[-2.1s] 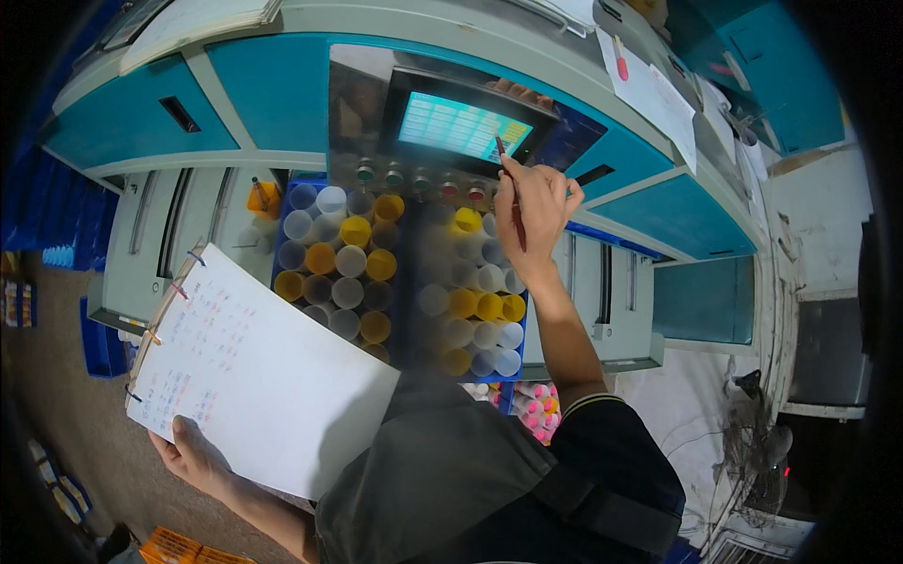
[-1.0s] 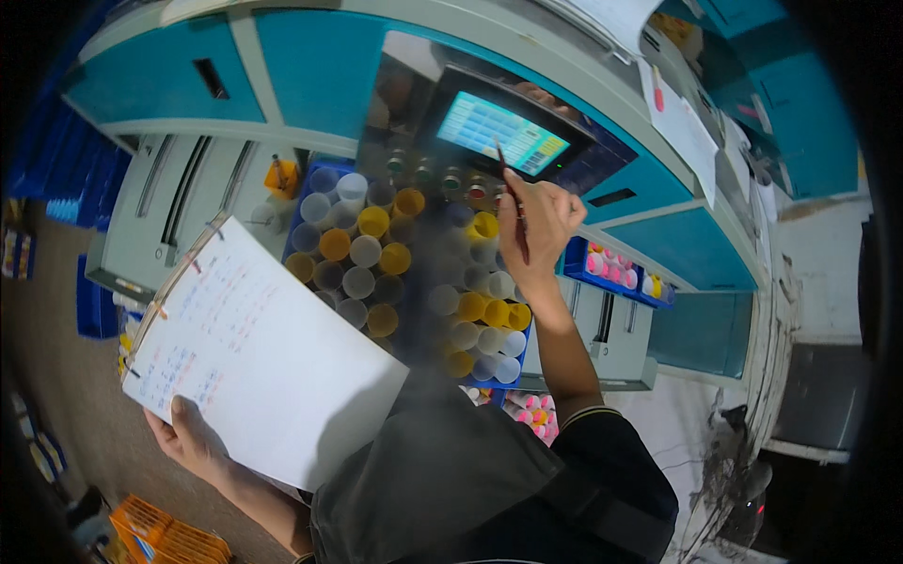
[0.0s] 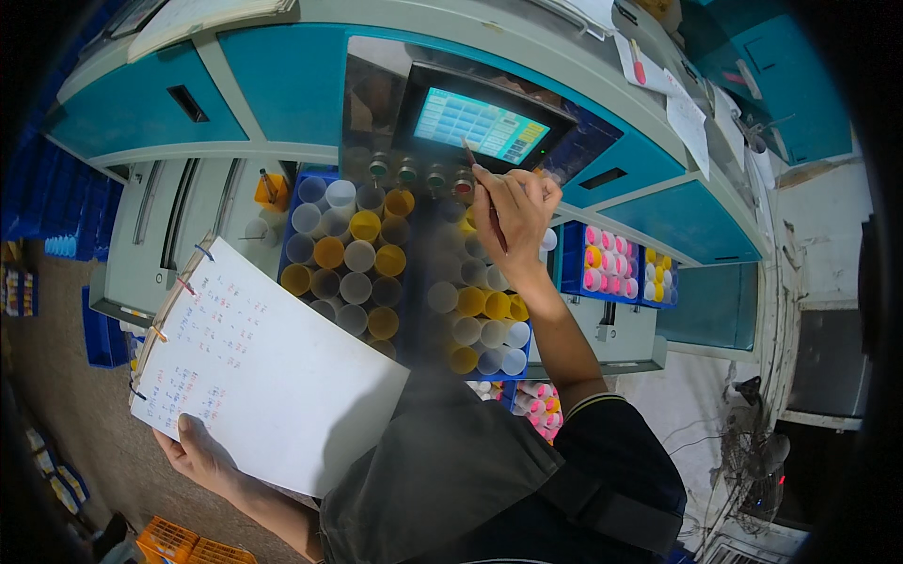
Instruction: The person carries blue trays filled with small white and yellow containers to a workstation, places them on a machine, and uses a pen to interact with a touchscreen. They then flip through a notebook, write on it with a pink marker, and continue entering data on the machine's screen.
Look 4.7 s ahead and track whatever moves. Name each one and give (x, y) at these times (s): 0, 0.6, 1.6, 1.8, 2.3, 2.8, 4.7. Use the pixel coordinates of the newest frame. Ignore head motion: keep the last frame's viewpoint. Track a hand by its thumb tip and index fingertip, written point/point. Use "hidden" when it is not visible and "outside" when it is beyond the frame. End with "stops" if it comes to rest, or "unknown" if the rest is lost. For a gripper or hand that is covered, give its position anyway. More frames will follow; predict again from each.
ring-bound white notebook: (265, 369) (252, 383) (263, 391) (261, 390) (253, 431) (263, 422) (252, 418)
dark red pen: (487, 196) (505, 208) (462, 187) (457, 197) (422, 290) (394, 364) hidden
left hand: (177, 419)/(161, 401) (187, 418)/(172, 399) (180, 443)/(163, 425) (179, 443)/(162, 426) (189, 472)/(179, 439) (241, 474)/(191, 446) (223, 479)/(184, 464)
right hand: (485, 187)/(483, 171) (493, 191)/(492, 173) (457, 183)/(456, 161) (451, 188)/(449, 165) (389, 306)/(375, 294) (360, 369)/(359, 366) unknown

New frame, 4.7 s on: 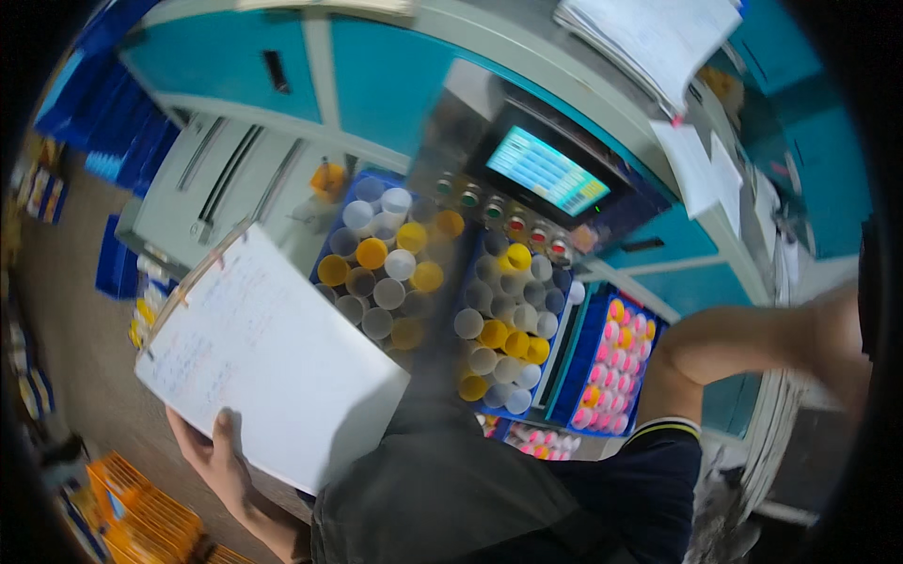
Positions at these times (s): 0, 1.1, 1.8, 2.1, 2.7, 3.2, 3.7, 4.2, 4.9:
pink and white marker: hidden (397, 372) (296, 391) (295, 390) (296, 373) (291, 382) (290, 395) (289, 397) (292, 404)
left hand: (220, 408)/(180, 383) (259, 391)/(241, 368) stops

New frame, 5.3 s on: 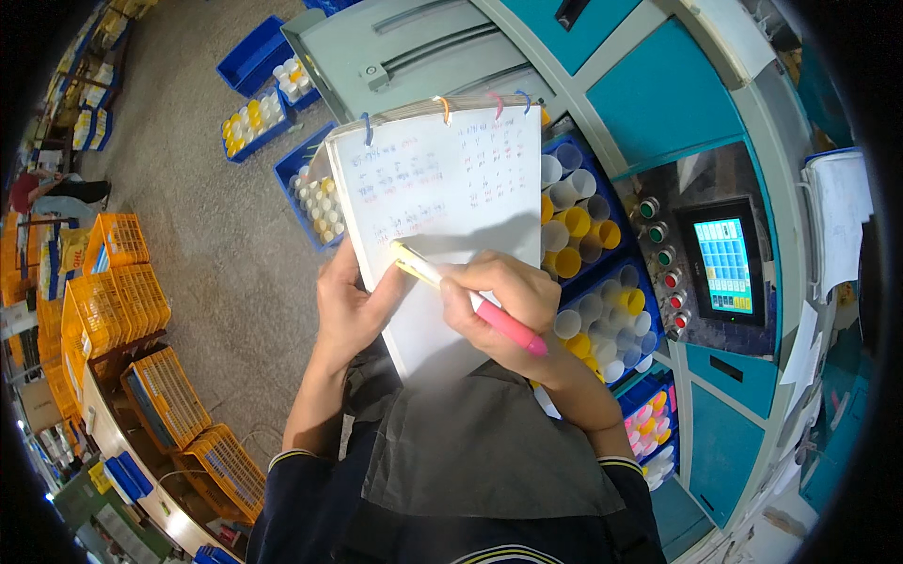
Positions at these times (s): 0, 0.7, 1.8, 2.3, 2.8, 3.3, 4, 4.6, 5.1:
ring-bound white notebook: (444, 230) (437, 225) (436, 234) stops
dark red pen: hidden hidden hidden (587, 417) (697, 312) (696, 300) (688, 314) (698, 313) (697, 313)
pink and white marker: (468, 298) (526, 286) hidden hidden hidden hidden hidden hidden hidden
left hand: (401, 266)/(391, 229) (394, 265)/(384, 239) (369, 243)/(357, 224) (344, 238)/(328, 215) (349, 227)/(333, 204) (347, 232)/(327, 208) stops
right hand: (448, 281)/(449, 276) (521, 275)/(530, 261) unknown

